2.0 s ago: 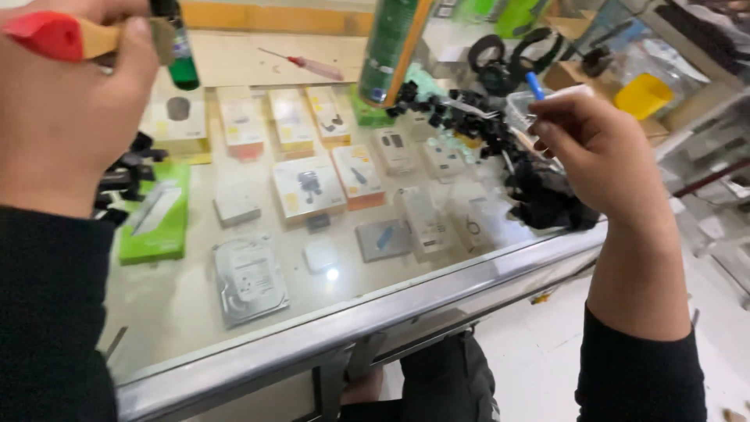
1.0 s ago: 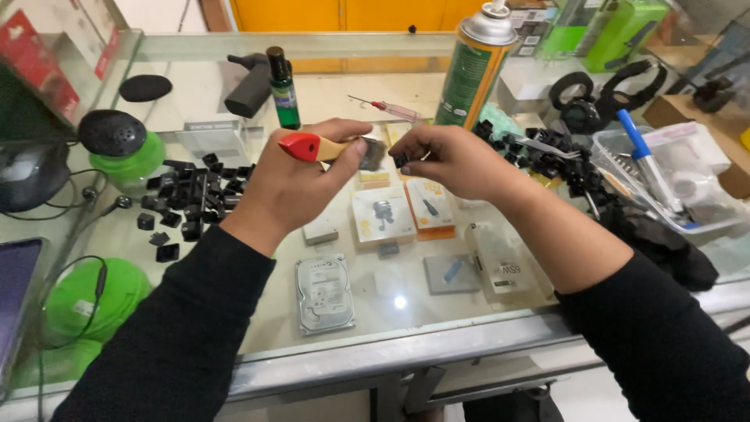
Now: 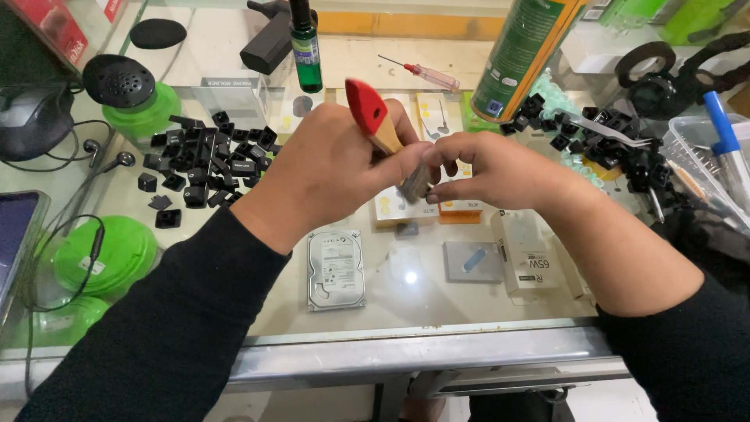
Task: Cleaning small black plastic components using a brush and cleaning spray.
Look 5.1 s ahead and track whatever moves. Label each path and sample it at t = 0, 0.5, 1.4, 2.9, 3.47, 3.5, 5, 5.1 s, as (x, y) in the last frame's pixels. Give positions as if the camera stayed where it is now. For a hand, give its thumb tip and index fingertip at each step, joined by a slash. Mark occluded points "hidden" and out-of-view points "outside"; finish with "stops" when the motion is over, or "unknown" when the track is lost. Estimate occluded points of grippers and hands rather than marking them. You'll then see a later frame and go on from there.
wooden brush with red handle tip: (387, 138) (410, 148) (440, 175) (450, 178) (424, 139) (406, 129) (393, 124) (382, 111)
small black keycap: (428, 191) (411, 222) hidden hidden (411, 215) (410, 214) (421, 169) (416, 166)
left hand: (422, 144)/(401, 156) (437, 159)/(392, 177) (453, 190)/(418, 192) (454, 190)/(437, 183) (435, 148)/(409, 151) (428, 137)/(393, 156) (423, 119)/(381, 148) (417, 108)/(374, 147)
right hand: (430, 200)/(422, 188) (415, 224)/(407, 206) (413, 220)/(422, 217) (410, 222)/(411, 220) (419, 225)/(407, 208) (418, 225)/(408, 208) (424, 177)/(418, 162) (423, 179)/(421, 160)

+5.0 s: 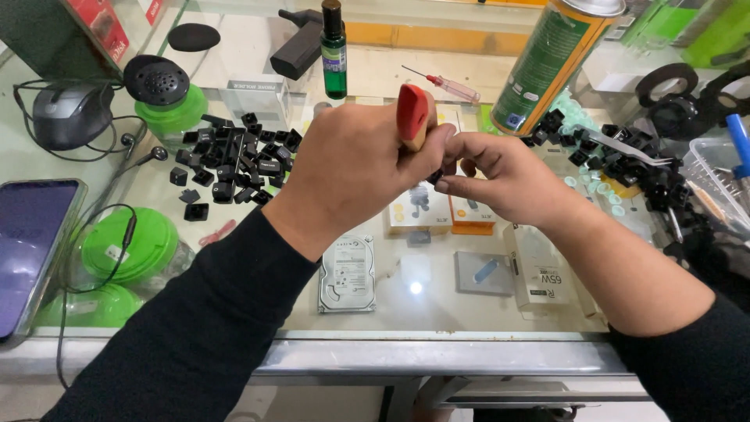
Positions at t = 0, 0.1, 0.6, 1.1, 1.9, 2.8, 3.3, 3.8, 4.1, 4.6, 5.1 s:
wooden brush with red handle tip: (414, 131) (404, 118) (399, 117) (395, 118) (382, 115) (302, 45) (260, 20) (259, 46) (272, 49) stops
small black keycap: (435, 177) (430, 174) (438, 168) (450, 145) (462, 131) (452, 150) (316, 167) (301, 167) stops
left hand: (442, 128)/(400, 153) (438, 117)/(394, 153) (446, 115)/(414, 136) (447, 121)/(438, 125) (430, 126)/(442, 109) (349, 37)/(329, 70) (281, 12)/outside (304, 35)/(274, 68) (300, 44)/(303, 16) (298, 42)/(298, 18) (295, 45)/(297, 19)
right hand: (439, 184)/(434, 169) (437, 186)/(436, 168) (439, 178)/(450, 156) (452, 156)/(461, 138) (470, 136)/(461, 116) (466, 158)/(458, 138) (337, 160)/(332, 130) (693, 201)/(675, 180) (693, 228)/(678, 217) (709, 215)/(690, 203) (684, 201)/(681, 188)

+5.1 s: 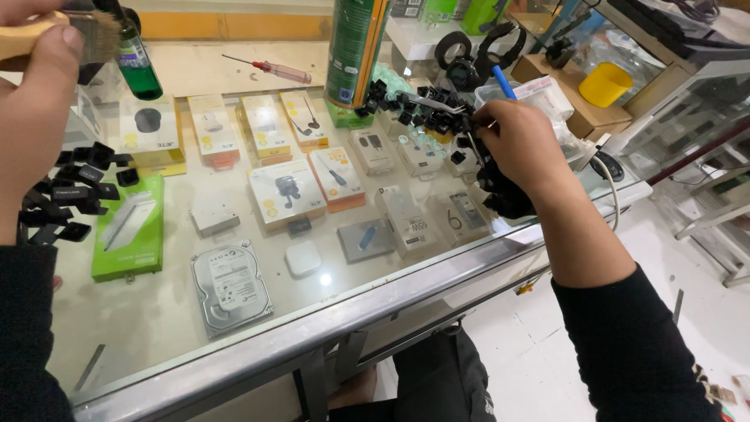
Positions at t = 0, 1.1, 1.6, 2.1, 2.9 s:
wooden brush with red handle tip: (29, 35) (28, 38) (25, 36) (26, 38) (199, 105)
small black keycap: hidden (448, 120) (437, 157) (430, 163) (430, 163)
left hand: (68, 32)/outside (73, 28)/outside (74, 32)/outside (72, 30)/outside (235, 104)/(243, 90)
right hand: (480, 133)/(476, 123) (442, 127)/(445, 116) (440, 160)/(434, 154) (433, 129)/(435, 117) (301, 121)/(298, 123)

